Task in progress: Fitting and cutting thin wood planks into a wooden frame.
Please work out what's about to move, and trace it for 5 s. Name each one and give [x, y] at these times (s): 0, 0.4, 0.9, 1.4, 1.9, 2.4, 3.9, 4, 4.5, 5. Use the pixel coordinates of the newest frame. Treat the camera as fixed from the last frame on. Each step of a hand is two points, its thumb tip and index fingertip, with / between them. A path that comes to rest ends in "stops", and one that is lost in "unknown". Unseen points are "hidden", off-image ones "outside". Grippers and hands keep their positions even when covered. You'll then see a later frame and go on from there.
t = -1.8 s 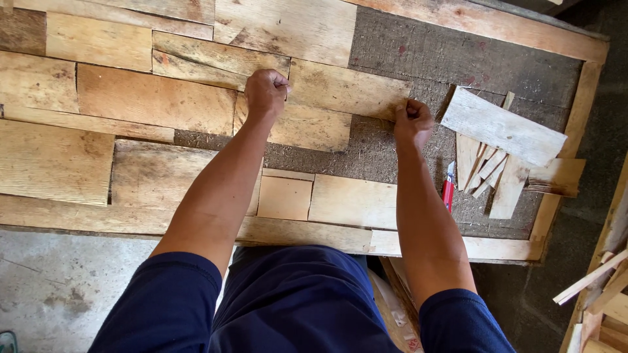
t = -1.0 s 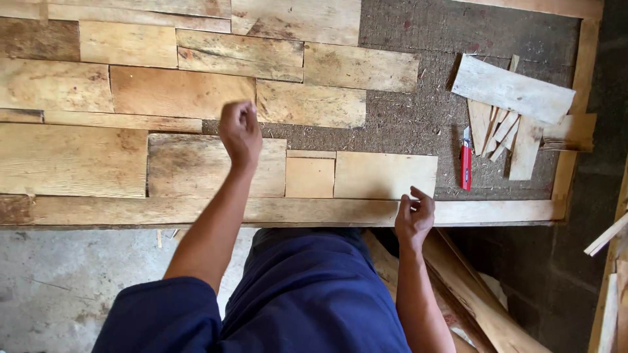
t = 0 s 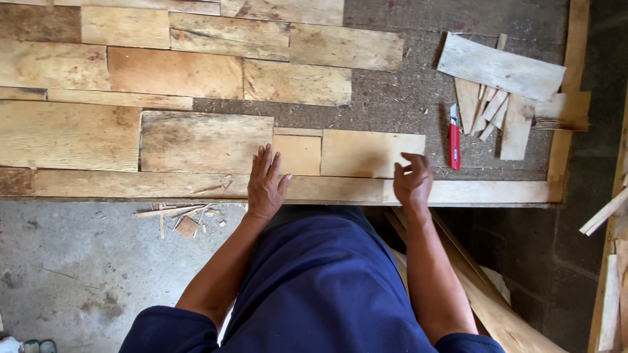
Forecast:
red utility knife: [454, 140] [447, 132] [441, 127] [525, 118] [526, 108] [529, 120] [486, 104] [489, 101] [512, 150] [480, 151]
long whitish wood plank: [500, 68] [500, 68] [500, 68] [500, 68] [486, 69] [487, 74] [385, 84] [395, 83] [467, 87] [490, 84]
short pale plank with brown stains: [516, 127] [516, 127] [516, 127] [516, 127] [516, 127] [516, 127] [510, 87] [514, 84] [538, 123] [490, 126]
left hand: [291, 175]/[278, 152] [340, 181]/[337, 154] [375, 176]/[376, 150] [377, 167]/[371, 138] [363, 165]/[356, 137] [377, 150]/[365, 126] [318, 122]/[317, 115] [328, 121]/[327, 113] [404, 115]/[404, 112] [421, 99]/[407, 100]
right hand: [398, 166]/[403, 156] [440, 150]/[463, 135] [445, 142]/[459, 134] [522, 116]/[524, 113] [520, 97]/[522, 100] [530, 113]/[529, 111] [480, 117]/[506, 106] [483, 114]/[509, 103] [516, 136]/[513, 134] [463, 153]/[479, 136]

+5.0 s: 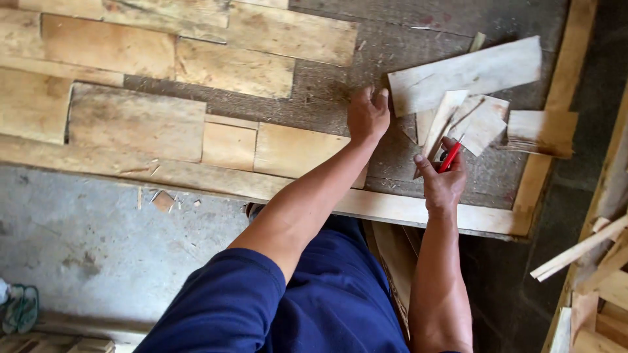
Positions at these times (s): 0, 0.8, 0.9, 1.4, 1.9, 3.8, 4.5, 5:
red utility knife: [450, 156] [356, 131] [357, 134] [417, 146] [479, 152] hidden [198, 133] [230, 168]
long whitish wood plank: [465, 76] [458, 64] stops
short pale plank with brown stains: [441, 127] [299, 114] [300, 114] [381, 100] [466, 90] [477, 74] stops
smooth tan wood plank: hidden hidden hidden hidden hidden hidden [169, 136] [169, 108]
left hand: [385, 89]/[373, 88] [267, 125]/[265, 126] [269, 125]/[266, 126] [289, 136]/[291, 133] [306, 152]/[307, 153] [330, 178]/[326, 176] [157, 141]/[155, 142] [139, 114]/[141, 117]
right hand: [417, 156]/[443, 138] [331, 137]/[346, 125] [335, 136]/[344, 127] [400, 135]/[405, 133] [469, 141]/[476, 141] unknown

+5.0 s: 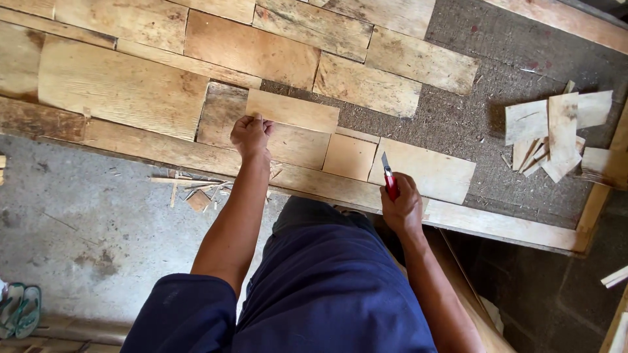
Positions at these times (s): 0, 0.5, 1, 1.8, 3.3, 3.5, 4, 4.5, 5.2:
red utility knife: [390, 181] [371, 147] [365, 143] [358, 131] [368, 142] [366, 137] [353, 135] [314, 122] [295, 108]
smooth tan wood plank: [292, 112] [309, 123] [304, 122] [301, 114] [311, 129] [306, 127] [300, 132] [309, 143] [308, 136]
left hand: [258, 113]/[258, 116] [275, 125]/[275, 126] [272, 126]/[270, 128] [292, 140]/[275, 117] [275, 143]/[259, 126] [279, 165]/[260, 151] [247, 162]/[219, 154] [172, 105]/[146, 94] [172, 93]/[152, 79]
right hand: [383, 188]/[391, 176] [357, 149]/[361, 140] [347, 143]/[350, 140] [341, 134]/[346, 133] [353, 145]/[356, 145] [351, 141]/[355, 141] [344, 143]/[340, 137] [306, 131]/[304, 124] [287, 116]/[290, 108]

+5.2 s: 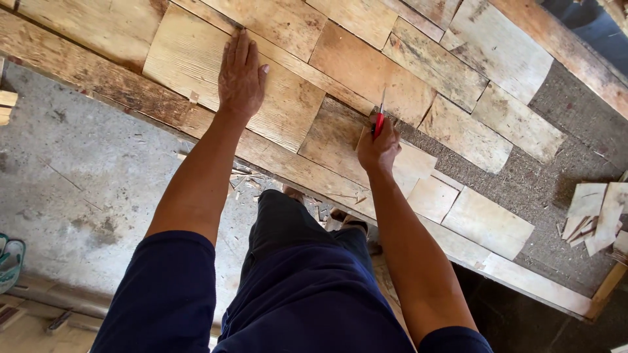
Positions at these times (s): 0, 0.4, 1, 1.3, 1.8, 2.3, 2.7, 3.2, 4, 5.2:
red utility knife: [379, 123] [375, 121] [370, 124] [368, 125] [368, 125] [377, 123] [439, 179] [440, 194] [433, 185] [436, 170]
smooth tan wood plank: [400, 157] [400, 157] [400, 157] [400, 157] [400, 157] [400, 157] [392, 154] [389, 154] [388, 154] [392, 138]
left hand: [267, 62]/[250, 39] [267, 62]/[249, 39] [269, 61]/[249, 36] [270, 61]/[249, 35] [268, 61]/[253, 34] [268, 61]/[253, 35] [268, 57]/[256, 32] [334, 101]/[351, 86] [358, 149]/[360, 139] [357, 134]/[361, 120]
right hand: [369, 127]/[373, 120] [366, 129]/[369, 118] [365, 136]/[368, 119] [365, 139]/[370, 114] [364, 139]/[368, 115] [376, 135]/[376, 115] [430, 176]/[434, 170] [430, 192]/[435, 187] [423, 183]/[424, 181] [422, 170]/[425, 168]

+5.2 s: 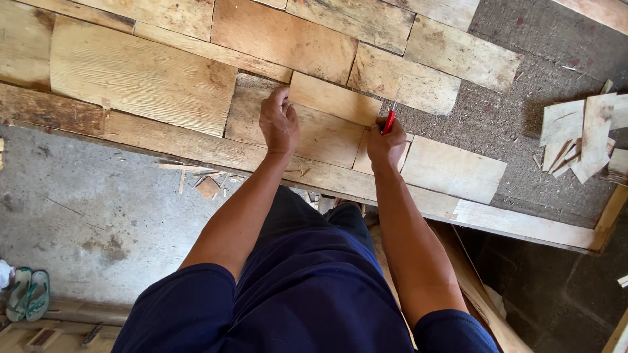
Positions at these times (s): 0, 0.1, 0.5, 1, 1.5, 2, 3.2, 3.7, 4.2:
red utility knife: [390, 121] [389, 121] [388, 121] [387, 121] [387, 120] [386, 120] [371, 110] [320, 92] [313, 88]
left hand: [289, 106]/[287, 89] [289, 105]/[287, 89] [289, 103]/[287, 90] [289, 106]/[288, 91] [291, 109]/[289, 91] [291, 108]/[289, 90] [323, 129]/[309, 102] stops
right hand: [374, 124]/[377, 122] [375, 125]/[377, 121] [374, 124]/[376, 120] [374, 124]/[377, 117] [374, 123]/[376, 118] [373, 123]/[376, 117] [359, 116]/[373, 105] [323, 104]/[322, 91] [321, 100]/[318, 88]

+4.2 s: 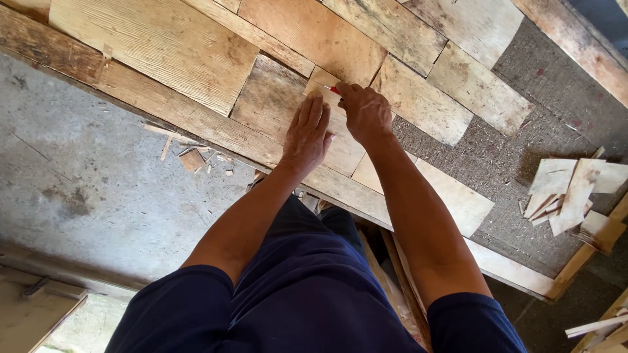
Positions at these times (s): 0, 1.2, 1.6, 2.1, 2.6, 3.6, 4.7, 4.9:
red utility knife: [335, 89] [335, 90] [331, 88] [334, 92] [374, 97] [509, 141] [507, 134] [506, 134]
smooth tan wood plank: [343, 101] [345, 101] [345, 100] [351, 101] [367, 94] [494, 150] [503, 147] [504, 147]
left hand: [335, 134]/[325, 102] [337, 134]/[325, 102] [336, 134]/[326, 101] [328, 123]/[320, 107] [359, 114]/[351, 103] [480, 155]/[483, 148] [470, 168]/[476, 169] [471, 168]/[480, 168]
right hand: [339, 103]/[339, 90] [339, 102]/[340, 91] [342, 102]/[338, 92] [341, 104]/[339, 94] [376, 115]/[380, 98] [501, 158]/[519, 144] [492, 156]/[510, 138] [490, 157]/[509, 139]

